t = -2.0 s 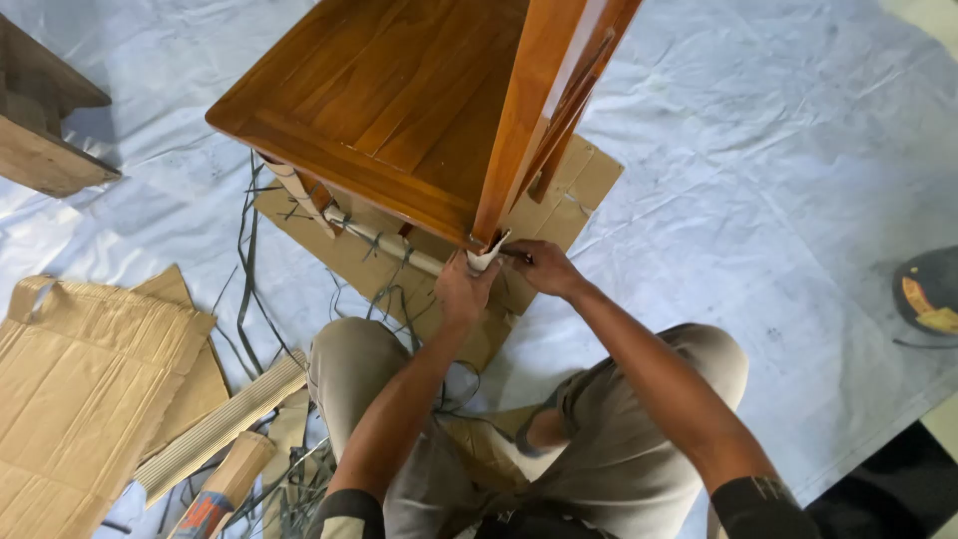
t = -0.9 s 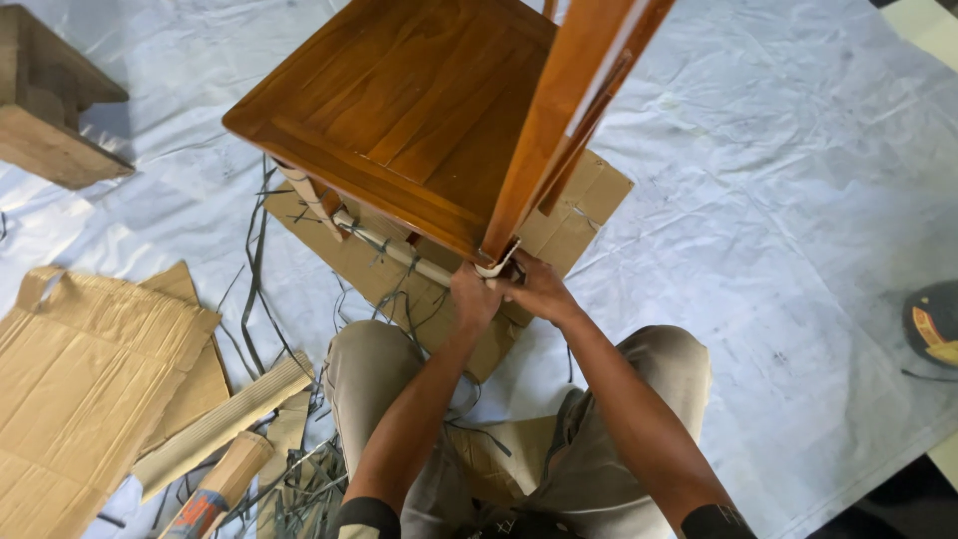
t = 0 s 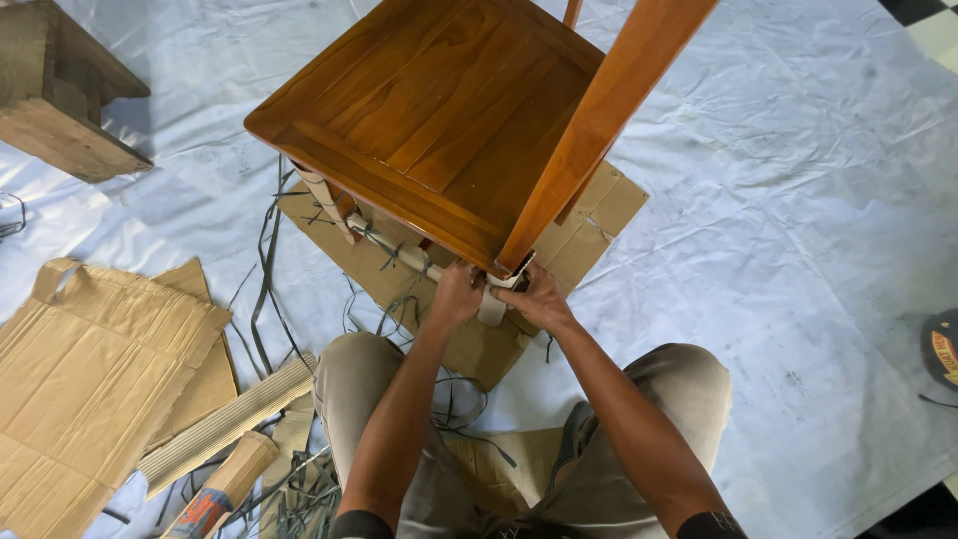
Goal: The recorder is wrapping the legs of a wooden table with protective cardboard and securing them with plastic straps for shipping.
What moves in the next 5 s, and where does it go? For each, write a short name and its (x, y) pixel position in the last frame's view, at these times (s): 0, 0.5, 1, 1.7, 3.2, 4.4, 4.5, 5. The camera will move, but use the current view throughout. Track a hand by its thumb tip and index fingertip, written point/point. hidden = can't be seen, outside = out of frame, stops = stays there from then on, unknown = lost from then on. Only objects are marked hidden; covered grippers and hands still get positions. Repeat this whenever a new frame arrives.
dark gray plastic strap: (488, 283) (484, 278) (488, 275) (491, 278) (492, 280) (497, 285) (498, 287) (510, 289)
left hand: (476, 278)/(486, 263) (473, 276)/(479, 253) (481, 273)/(482, 270) (480, 273)/(485, 277) (486, 284)/(484, 286) (495, 287)/(502, 288) (498, 288)/(503, 289) (505, 286)/(507, 293)
right hand: (493, 291)/(506, 272) (491, 291)/(503, 274) (494, 286)/(513, 272) (490, 283)/(518, 268) (498, 289)/(520, 259) (501, 286)/(529, 262) (501, 288)/(529, 264) (520, 294)/(522, 291)

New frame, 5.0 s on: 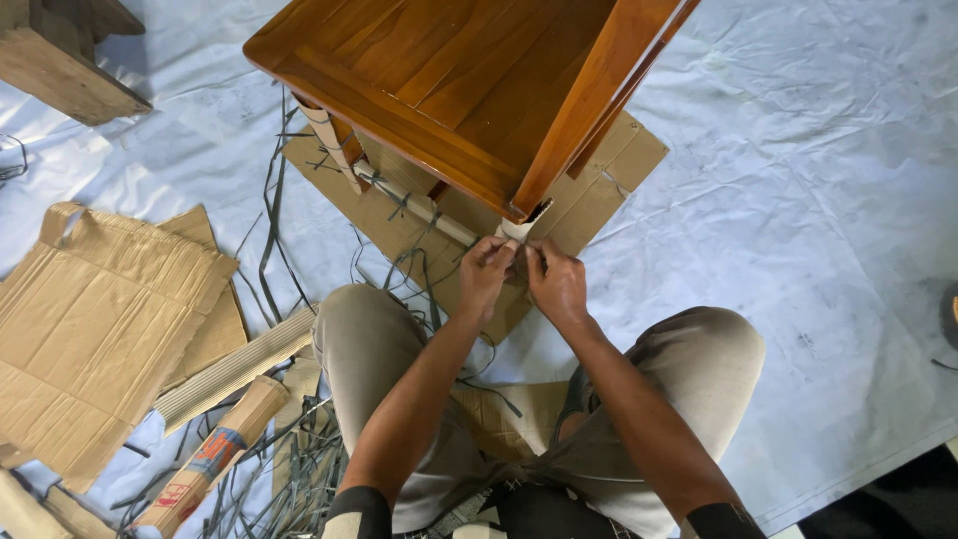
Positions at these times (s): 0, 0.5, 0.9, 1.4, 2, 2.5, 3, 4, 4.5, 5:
right hand: (528, 251)/(530, 249) (520, 275)/(524, 280) (526, 243)/(529, 237) (511, 245)/(520, 243) (512, 251)/(518, 251) (519, 260)/(522, 261) (523, 269)/(508, 246) (531, 271)/(516, 260) (539, 275)/(520, 270) (517, 261)/(525, 242)

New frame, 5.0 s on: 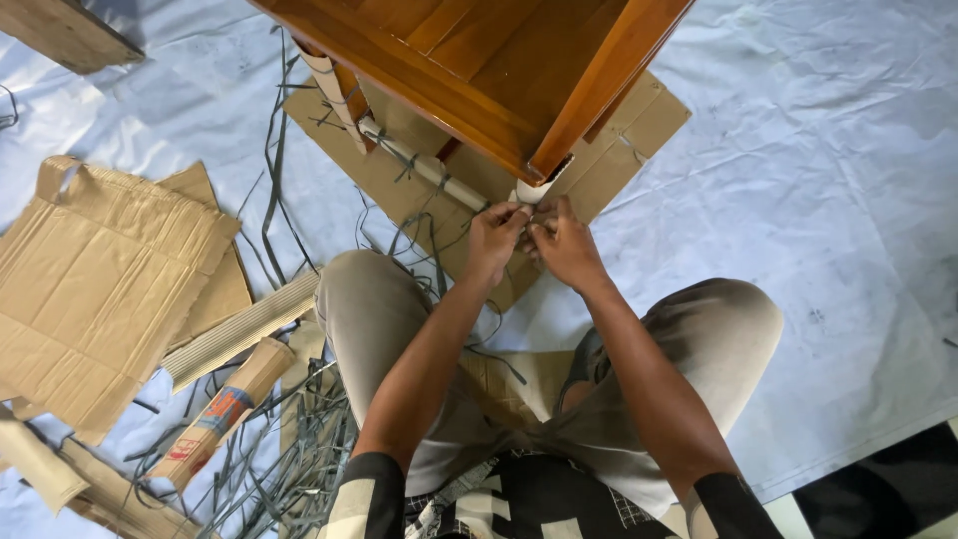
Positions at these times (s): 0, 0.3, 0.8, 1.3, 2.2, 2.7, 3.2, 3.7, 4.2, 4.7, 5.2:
left hand: (529, 212)/(532, 217) (518, 214)/(527, 220) (524, 216)/(525, 215) (522, 220)/(525, 220) (527, 217)/(527, 221) (512, 209)/(521, 206) (522, 206)/(524, 207) (523, 204)/(525, 205) (511, 205)/(511, 201) (511, 217)/(514, 204) (508, 224)/(505, 224)
right hand: (527, 233)/(536, 213) (531, 227)/(531, 218) (543, 239)/(527, 216) (551, 253)/(530, 220) (543, 226)/(532, 213) (533, 217)/(536, 213) (533, 211)/(538, 210) (534, 209)/(538, 207) (530, 216)/(521, 205) (523, 221)/(524, 212) (531, 225)/(525, 218)

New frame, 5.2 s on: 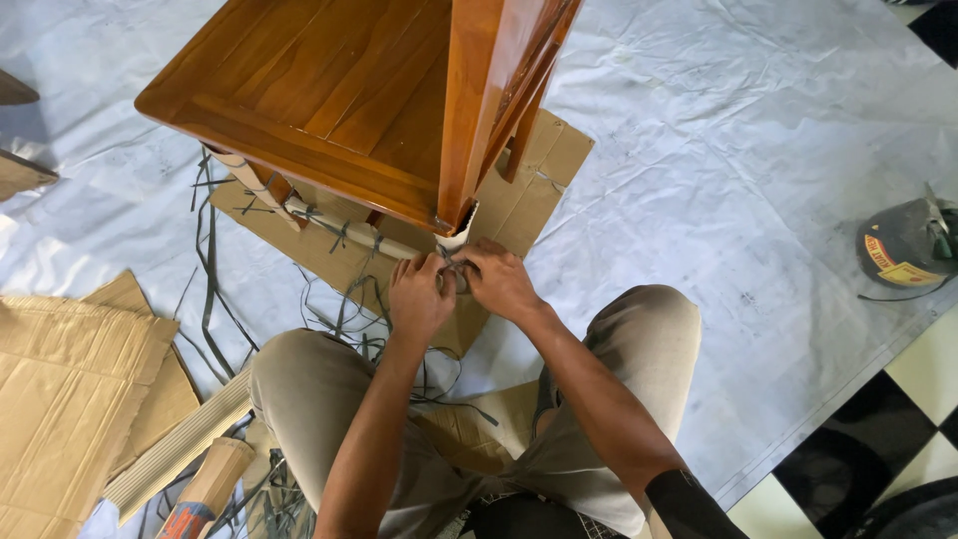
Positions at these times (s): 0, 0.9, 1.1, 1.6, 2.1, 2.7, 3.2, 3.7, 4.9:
dark gray plastic strap: (451, 262) (463, 253) (462, 253) (462, 252) (467, 256) (475, 260) (467, 260) (461, 262) (466, 249)
left hand: (446, 272)/(442, 273) (445, 258)/(449, 267) (443, 257)/(449, 268) (441, 261)/(441, 264) (464, 261)/(464, 260) (475, 266)/(470, 261) (468, 276)/(474, 265) (462, 280)/(460, 266) (466, 255)/(470, 258)
right hand: (465, 269)/(458, 264) (481, 254)/(477, 232) (483, 257)/(478, 235) (484, 256)/(479, 238) (483, 264)/(484, 257) (488, 266)/(493, 257) (467, 259)/(478, 260) (472, 266)/(469, 259) (472, 257)/(476, 252)

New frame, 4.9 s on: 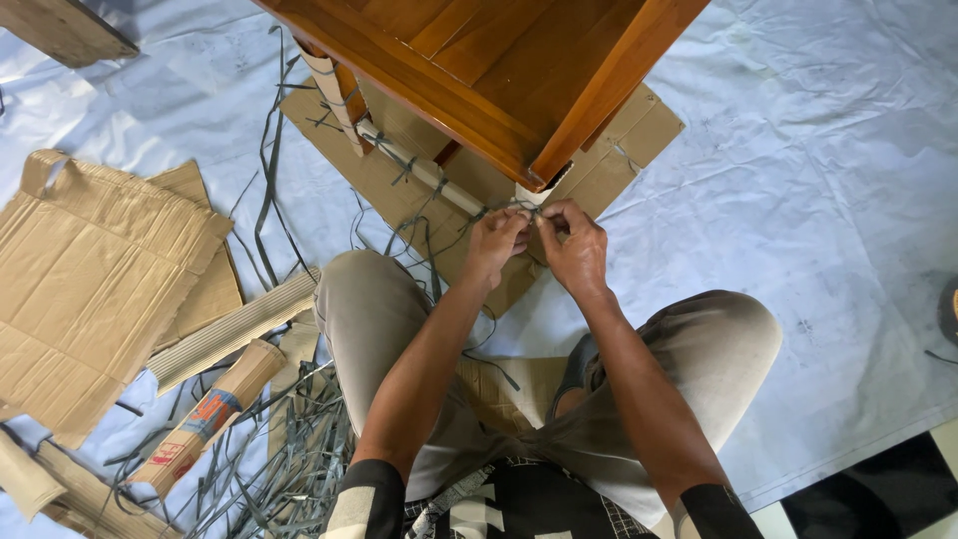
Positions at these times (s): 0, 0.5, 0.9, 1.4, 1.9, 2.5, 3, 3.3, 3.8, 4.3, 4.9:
left hand: (529, 218)/(530, 221) (526, 217)/(526, 222) (524, 237)/(525, 224) (527, 231)/(527, 220) (516, 221)/(519, 220) (523, 223)/(525, 221) (532, 224)/(532, 230) (532, 224)/(532, 231) (540, 268)/(538, 261) (497, 314)/(494, 308) (442, 343)/(437, 342)
right hand: (539, 220)/(544, 216) (536, 226)/(531, 219) (532, 231)/(529, 224) (534, 232)/(534, 223) (550, 213)/(554, 207) (559, 202)/(566, 189) (563, 196)/(568, 192) (566, 194)/(570, 191) (595, 193)/(582, 196) (520, 273)/(521, 272) (459, 321)/(459, 313)

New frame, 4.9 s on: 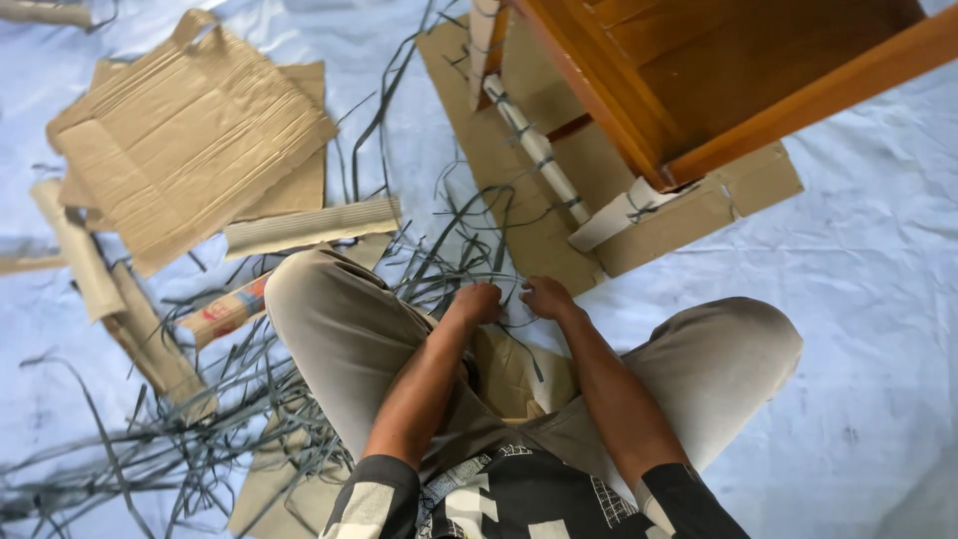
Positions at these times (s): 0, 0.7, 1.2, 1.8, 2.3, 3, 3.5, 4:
dark gray plastic strap: hidden hidden (448, 258) (463, 250) (493, 234) (609, 234) (638, 228) (677, 200)
left hand: (497, 309)/(490, 306) (449, 319)/(439, 318) (438, 299)/(432, 302) (453, 258)/(456, 259) (479, 210)/(479, 215) (605, 234)/(601, 229) (612, 204)/(607, 200) (639, 173)/(629, 179)
right hand: (524, 295)/(524, 288) (474, 309)/(475, 293) (457, 254)/(455, 244) (480, 224)/(474, 217) (526, 237)/(522, 232) (617, 236)/(607, 230) (658, 247)/(655, 254) (677, 194)/(673, 197)

